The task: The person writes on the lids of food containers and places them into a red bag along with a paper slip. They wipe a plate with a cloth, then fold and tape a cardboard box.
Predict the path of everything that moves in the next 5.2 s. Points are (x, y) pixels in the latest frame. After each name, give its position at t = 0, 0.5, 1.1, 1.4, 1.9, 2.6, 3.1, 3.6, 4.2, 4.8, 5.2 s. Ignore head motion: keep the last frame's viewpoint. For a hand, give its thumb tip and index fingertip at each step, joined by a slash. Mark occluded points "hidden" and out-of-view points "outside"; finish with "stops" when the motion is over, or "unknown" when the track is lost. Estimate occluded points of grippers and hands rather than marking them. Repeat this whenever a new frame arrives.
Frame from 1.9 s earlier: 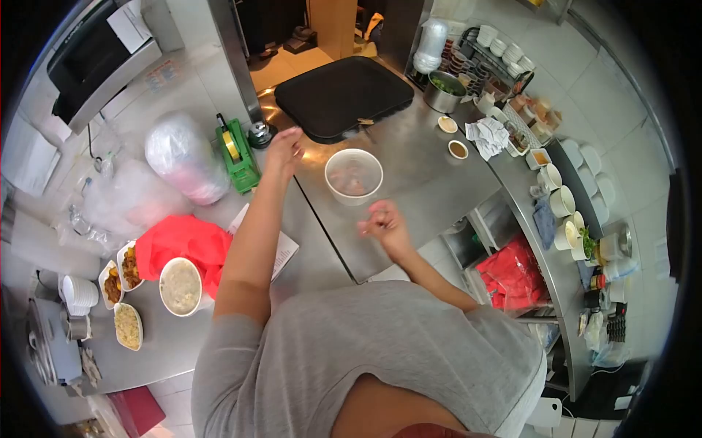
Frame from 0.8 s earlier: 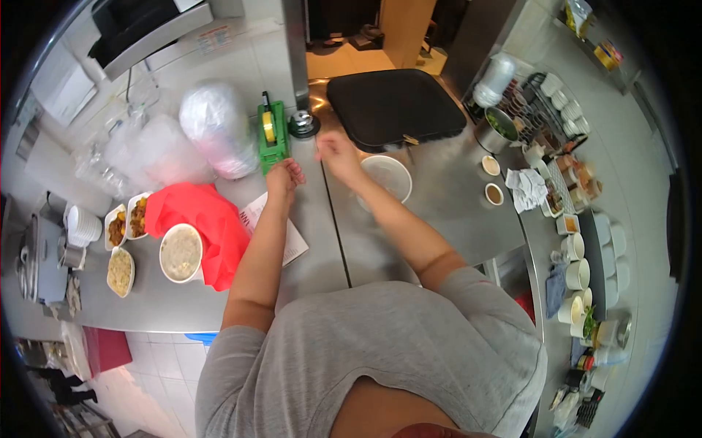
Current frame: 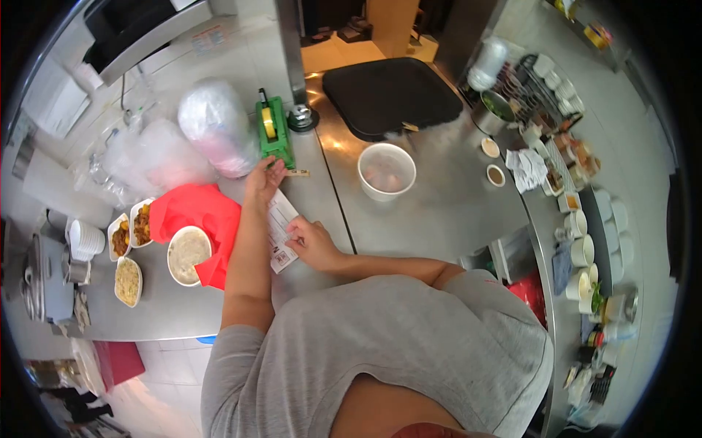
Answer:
white lidded tub with dark food: (386, 171) (386, 171) (386, 171) (392, 171) (368, 191) (358, 203) stops
black marker pen: (263, 97) (263, 97) (263, 97) (263, 97) (263, 97) (263, 96) (272, 154) (419, 123) (374, 181) (368, 185) (374, 177)
black marker cap: hidden hidden hidden hidden hidden hidden hidden (310, 227) (328, 224) stops
left hand: (270, 158)/(273, 158) (357, 124)/(356, 124) (370, 155)/(369, 159) (380, 150)/(378, 156) (341, 183)/(331, 181) (307, 228)/(289, 210) (293, 209)/(256, 190) (324, 217)/(321, 234) (344, 215)/(341, 231) stops
right hand: (291, 243)/(293, 232) (366, 220)/(376, 215) (400, 196)/(415, 194) (416, 173)/(410, 177) (388, 172)/(381, 173) (258, 100)/(272, 98) (258, 135)/(252, 129) (453, 98)/(409, 95) (354, 188)/(360, 196) (350, 192)/(357, 199) (355, 183)/(359, 190)

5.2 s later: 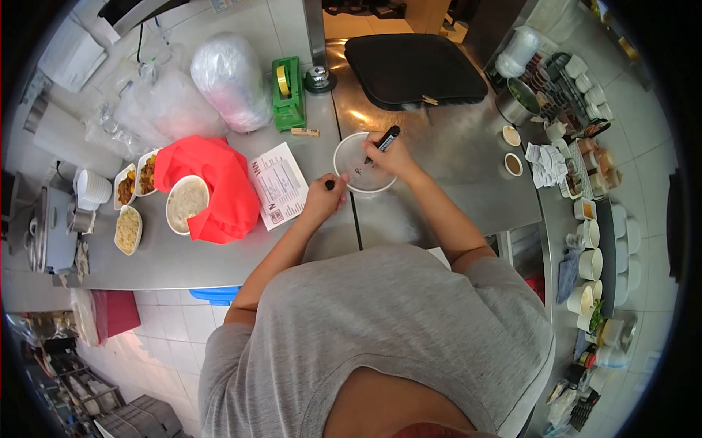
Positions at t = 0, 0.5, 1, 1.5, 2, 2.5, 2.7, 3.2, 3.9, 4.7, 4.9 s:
lidded tub of pale soup: (188, 204) (188, 204) (188, 204) (188, 204) (188, 204) (188, 204) (188, 204) (189, 204) (200, 219) stops
black marker pen: (384, 142) (385, 141) (388, 138) (389, 138) (394, 134) (399, 134) (362, 160) (345, 138) (281, 84) (302, 216) (301, 227)
black marker cap: (329, 184) (329, 184) (329, 185) (329, 185) (330, 185) (318, 186) (271, 198) (171, 234) (163, 206) hidden hidden
left hand: (347, 176)/(342, 194) (347, 176)/(342, 193) (347, 175)/(342, 194) (347, 177)/(343, 193) (347, 177)/(342, 193) (331, 175)/(324, 188) (276, 182)/(273, 191) (175, 222)/(179, 226) (164, 185)/(176, 196) (288, 118)/(286, 119) (263, 111)/(263, 111)
right hand: (362, 145)/(366, 153) (367, 144)/(371, 151) (371, 139)/(372, 147) (370, 138)/(374, 149) (377, 133)/(381, 141) (374, 128)/(381, 140) (334, 162)/(338, 160) (324, 133)/(324, 124) (272, 90)/(284, 80) (298, 211)/(300, 206) (285, 219)/(296, 211)

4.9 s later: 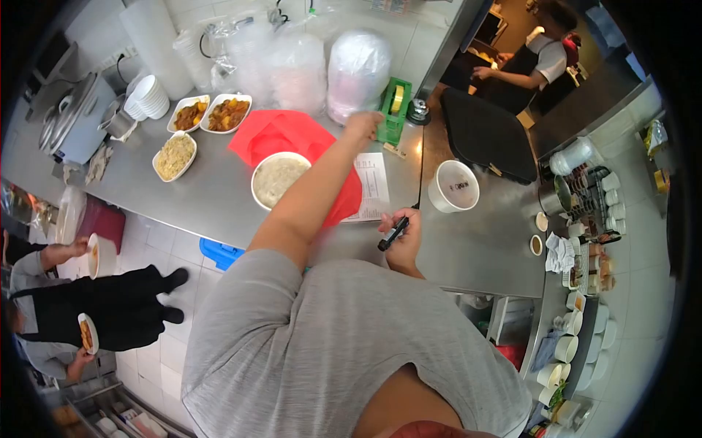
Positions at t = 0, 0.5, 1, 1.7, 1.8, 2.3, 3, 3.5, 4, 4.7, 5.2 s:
lidded tub of pale soup: (280, 180) (280, 180) (280, 180) (304, 218) (304, 218) (293, 217) (268, 207) (268, 207) (268, 207) (268, 207) (281, 223)
black marker pen: (396, 230) (334, 220) (311, 231) (342, 248) (344, 257) (415, 165) (393, 216) (389, 222) (331, 260) (307, 250) (338, 266)
left hand: (381, 117)/(380, 117) (248, 120)/(247, 120) (268, 136)/(266, 137) (288, 206)/(285, 204) (280, 200)/(281, 203) (267, 203)/(266, 209) (380, 122)/(383, 129) (390, 132)/(389, 132) (265, 115)/(264, 114) (269, 194)/(268, 195) (263, 206)/(260, 221)
right hand: (380, 217)/(392, 215) (320, 213)/(329, 203) (300, 224)/(309, 220) (330, 240)/(344, 239) (331, 248)/(345, 249) (404, 153)/(421, 155) (378, 206)/(394, 203) (378, 216)/(389, 211) (305, 253)/(320, 248) (295, 241)/(311, 239) (328, 248)/(330, 249)

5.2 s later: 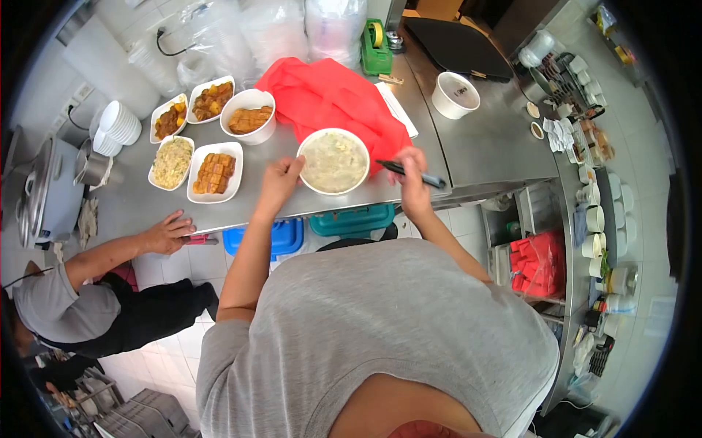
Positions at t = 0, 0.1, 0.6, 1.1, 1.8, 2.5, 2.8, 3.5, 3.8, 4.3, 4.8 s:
lidded tub of pale soup: (332, 162) (341, 164) (342, 166) (358, 167) stops
black marker pen: (412, 174) (392, 154) (363, 151) (382, 152) (386, 147) (378, 145) (379, 143) (356, 158) (355, 144) (390, 12) (370, 16)
black marker cap: hidden hidden hidden hidden hidden (320, 186) (319, 187) (331, 174) (344, 150) hidden hidden
left hand: (302, 157)/(301, 176) (315, 166)/(313, 185) (320, 155)/(313, 171) (334, 172)/(334, 193) (335, 174)/(329, 191) (340, 183)/(322, 169) (338, 182)/(321, 170) (344, 172)/(332, 152) (347, 154)/(334, 126) (313, 135)/(301, 138) (316, 93)/(319, 95)
right hand: (398, 160)/(398, 162) (372, 146)/(372, 147) (345, 141)/(346, 143) (359, 153)/(365, 160) (365, 146)/(373, 155) (353, 146)/(365, 159) (357, 146)/(367, 155) (341, 157)/(348, 142) (364, 108)/(368, 128) outside/(406, 6) (350, 117)/(340, 112)

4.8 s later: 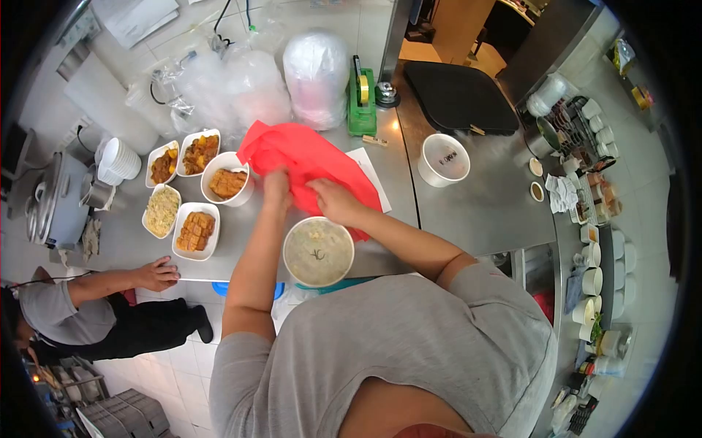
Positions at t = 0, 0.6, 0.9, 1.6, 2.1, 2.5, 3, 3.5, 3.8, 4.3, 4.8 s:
white lidded tub with dark food: (444, 160) (444, 160) (444, 160) (444, 160) (444, 161) (450, 134) (307, 198) (287, 210) stops
lidded tub of pale soup: (318, 252) (318, 252) (312, 251) (311, 203) (308, 199) (344, 206) (352, 216) stops
red bag: (309, 166) (303, 164) (307, 164) (289, 190) (288, 191) (313, 196) (327, 233) (310, 231) (317, 218) stops
printed white paper slip: (371, 177) (371, 177) (371, 177) (371, 177) (371, 177) (371, 177) (371, 177) (371, 177) (371, 177) (367, 159) (403, 158)
left hand: (289, 162)/(293, 164) (260, 180)/(248, 185) (282, 193)/(275, 174) (281, 228)/(261, 202) (267, 219)/(248, 204) (322, 220)/(316, 226) (269, 211)/(252, 195) (242, 215)/(241, 216) (214, 202)/(221, 210) (326, 227)/(319, 194) (241, 181)/(233, 178)
right hand: (317, 194)/(308, 187) (348, 257)/(356, 239) (337, 271)/(325, 244) (349, 213)/(340, 196) (456, 177)/(453, 174) (462, 159)/(455, 149) (328, 176)/(316, 170) (298, 181)/(289, 175) (339, 169)/(335, 153) (371, 183)/(372, 144) (404, 178)/(420, 128)

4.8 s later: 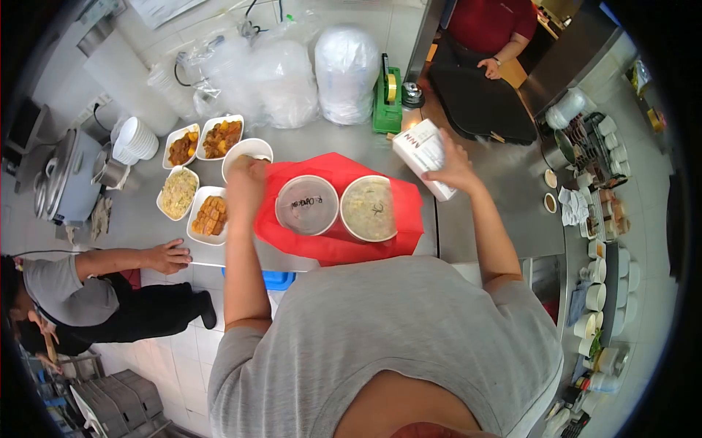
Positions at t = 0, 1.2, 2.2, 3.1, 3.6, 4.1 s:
printed white paper slip: (428, 159) (374, 151) stops
round white tub of fried food: (248, 161) (292, 203) (466, 159) (477, 153) stops
left hand: (267, 167)/(258, 164) (267, 215)/(266, 224) (441, 132)/(437, 143) (375, 103)/(393, 119) (403, 118)/(403, 118) (437, 149)/(435, 150)
right hand: (428, 178)/(446, 131) (297, 41)/(300, 40) (472, 156)/(476, 150) (390, 161)/(403, 169) (419, 188)/(420, 203) (458, 186)/(464, 193)

